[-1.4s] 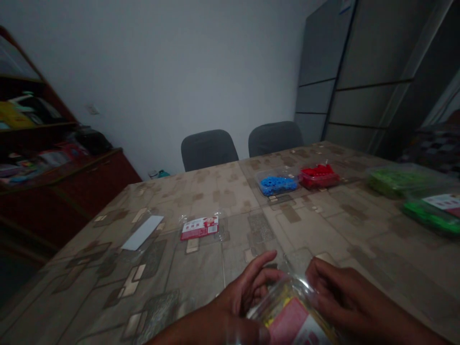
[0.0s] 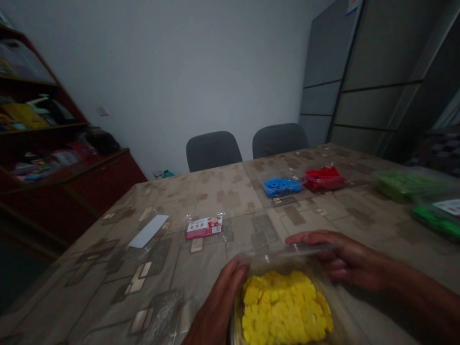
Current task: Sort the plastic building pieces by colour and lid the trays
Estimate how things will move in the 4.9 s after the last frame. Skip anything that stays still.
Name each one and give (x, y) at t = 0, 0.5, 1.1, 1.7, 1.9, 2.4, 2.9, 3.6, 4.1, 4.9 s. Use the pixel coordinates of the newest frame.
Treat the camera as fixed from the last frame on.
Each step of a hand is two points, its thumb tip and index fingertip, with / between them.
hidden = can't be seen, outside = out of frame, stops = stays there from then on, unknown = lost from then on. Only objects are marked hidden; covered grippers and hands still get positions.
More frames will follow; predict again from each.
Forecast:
left hand: outside/(244, 272) (244, 254)/(246, 240) (244, 235)/(242, 227) (247, 256)/(241, 233) (248, 254)/(244, 236) (250, 253)/(249, 239) (250, 253)/(249, 239) (251, 252)/(249, 245) (252, 254)/(247, 247) (249, 255)/(248, 247)
right hand: (303, 242)/(294, 246) (299, 227)/(319, 256) (305, 242)/(298, 244) (309, 250)/(311, 260) (312, 252)/(312, 264) (316, 264)/(321, 275) (319, 263)/(319, 277) (334, 263)/(334, 284) (328, 271)/(326, 286) (322, 271)/(322, 287)

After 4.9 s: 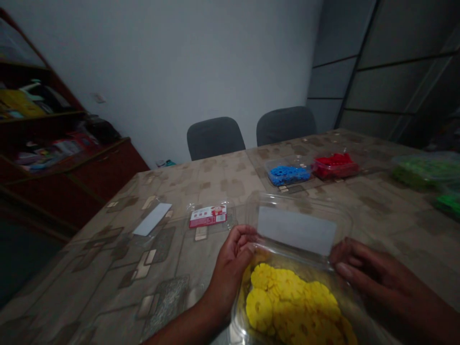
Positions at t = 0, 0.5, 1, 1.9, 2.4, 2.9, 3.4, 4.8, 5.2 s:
clear hinged tray of yellow pieces: (295, 303) (295, 305) (295, 307) (292, 312) (292, 311) (280, 291) (281, 299) (284, 307) (285, 307)
left hand: (256, 244)/(254, 236) (257, 246)/(254, 245) (258, 246)/(256, 245) (262, 250)/(261, 248) (262, 250)/(265, 247) (243, 240)/(243, 239) (243, 251)/(246, 248) (242, 280)/(236, 277) (242, 283)/(237, 268)
right hand: (335, 262)/(334, 277) (336, 268)/(343, 289) unknown

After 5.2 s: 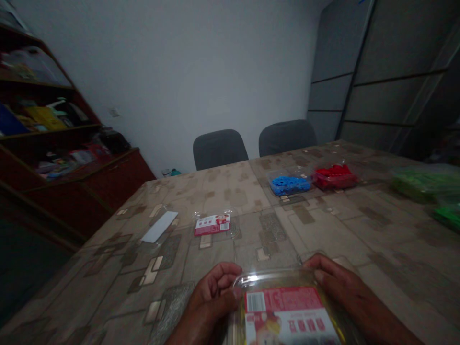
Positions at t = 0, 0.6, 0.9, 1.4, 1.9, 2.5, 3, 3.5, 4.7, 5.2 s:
left hand: (245, 288)/(241, 274) (241, 287)/(236, 273) (241, 287)/(241, 269) (242, 276)/(241, 266) (241, 288)/(241, 266) (240, 288)/(241, 271) (244, 305)/(242, 272) (241, 309)/(246, 281) (259, 294)/(261, 285) (251, 288)/(256, 274)
right hand: (308, 266)/(307, 284) (303, 256)/(313, 285) (299, 257)/(314, 282) (297, 259)/(313, 283) (296, 259)/(310, 283) (295, 261)/(311, 287) (295, 261)/(308, 287) (296, 259)/(313, 284) stops

